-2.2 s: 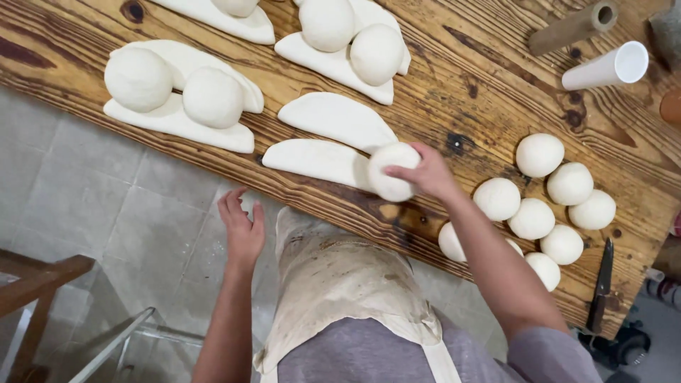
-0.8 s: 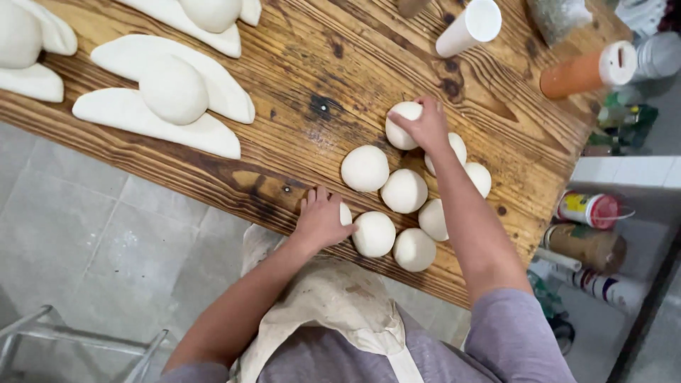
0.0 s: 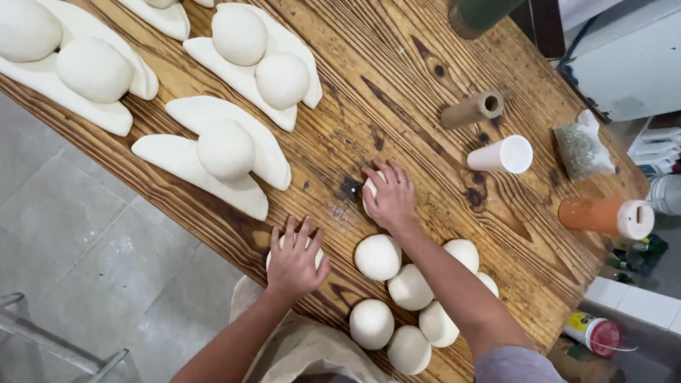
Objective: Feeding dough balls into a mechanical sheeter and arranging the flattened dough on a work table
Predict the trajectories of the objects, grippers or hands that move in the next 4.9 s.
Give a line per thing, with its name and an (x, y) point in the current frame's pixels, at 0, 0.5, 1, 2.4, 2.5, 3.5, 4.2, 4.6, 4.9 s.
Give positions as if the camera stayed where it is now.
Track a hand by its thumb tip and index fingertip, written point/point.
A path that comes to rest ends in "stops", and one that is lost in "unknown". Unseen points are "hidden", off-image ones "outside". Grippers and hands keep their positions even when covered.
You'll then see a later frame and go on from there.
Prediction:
pale piece of dough: (295, 259) (294, 256) (287, 307) outside outside outside outside stops
round dough ball: (381, 195) (378, 193) (385, 205) outside stops
left hand: (325, 256)/(322, 228) (329, 263)/(322, 230) (289, 322)/(288, 298) outside outside outside outside outside outside
right hand: (364, 186)/(363, 169) (352, 192)/(368, 157) (377, 222)/(382, 190) outside outside outside outside outside outside

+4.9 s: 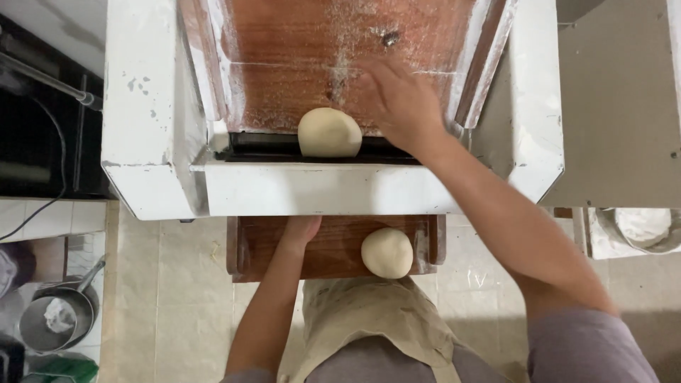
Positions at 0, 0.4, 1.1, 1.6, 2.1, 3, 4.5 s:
pale piece of dough: (329, 134) (329, 134) (365, 247) (379, 269) (389, 186) (342, 156) (337, 141)
gray metal sheeter lever: (515, 232) (523, 233) (518, 217) (563, 238) stops
left hand: (278, 211)/(277, 197) (269, 210)/(266, 194) (320, 246)/(309, 230) (354, 278)/(337, 251) (342, 320)/(353, 289) (330, 214)/(327, 195) (305, 318)/(325, 291)
right hand: (360, 86)/(352, 77) (477, 283)/(449, 264) (516, 228)/(522, 215) (483, 286)/(491, 255) (400, 145)/(386, 131) (523, 284)/(507, 260) (372, 148)/(375, 112)

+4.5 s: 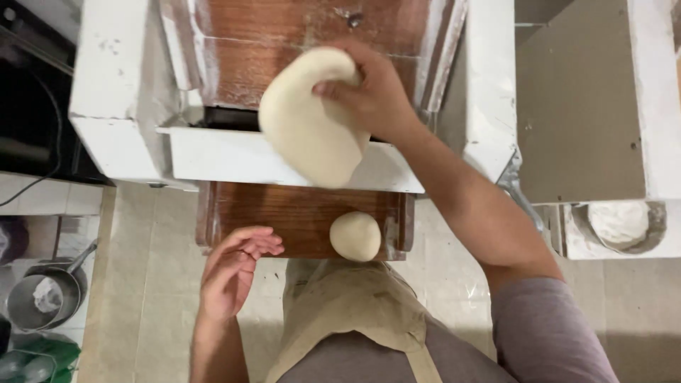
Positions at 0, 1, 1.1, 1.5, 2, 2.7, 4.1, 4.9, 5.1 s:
pale piece of dough: (312, 115) (317, 131) (313, 134) (287, 219) (282, 234) (305, 220) (314, 159) (298, 233) (335, 312)
gray metal sheeter lever: (527, 206) (527, 206) (527, 206) (511, 196) (517, 190) (527, 206) (527, 206) hidden hidden
left hand: (246, 254)/(270, 232) (298, 172)/(305, 168) (301, 182)/(308, 173) (295, 244)/(293, 218) (296, 270)/(287, 239) (252, 308)/(294, 273) (278, 211)/(297, 191) (300, 268)/(319, 274) (354, 295)/(373, 315)
right hand: (315, 90)/(317, 55) (454, 204)/(452, 186) (490, 202)/(509, 183) (502, 199)/(515, 195) (514, 200)/(523, 186) (313, 192)/(294, 177) (298, 197)/(310, 208) (343, 369)/(338, 357) outside

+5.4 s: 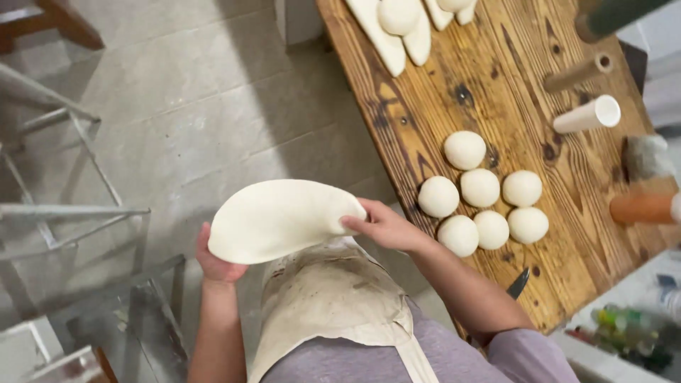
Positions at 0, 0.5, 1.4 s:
pale piece of dough: (283, 219) (403, 121) (491, 79)
left hand: (204, 228)/(237, 204) (382, 74)/(392, 83) (463, 50)/(483, 37)
right hand: (341, 221)/(334, 216) (434, 160)/(434, 161) (492, 133)/(518, 123)

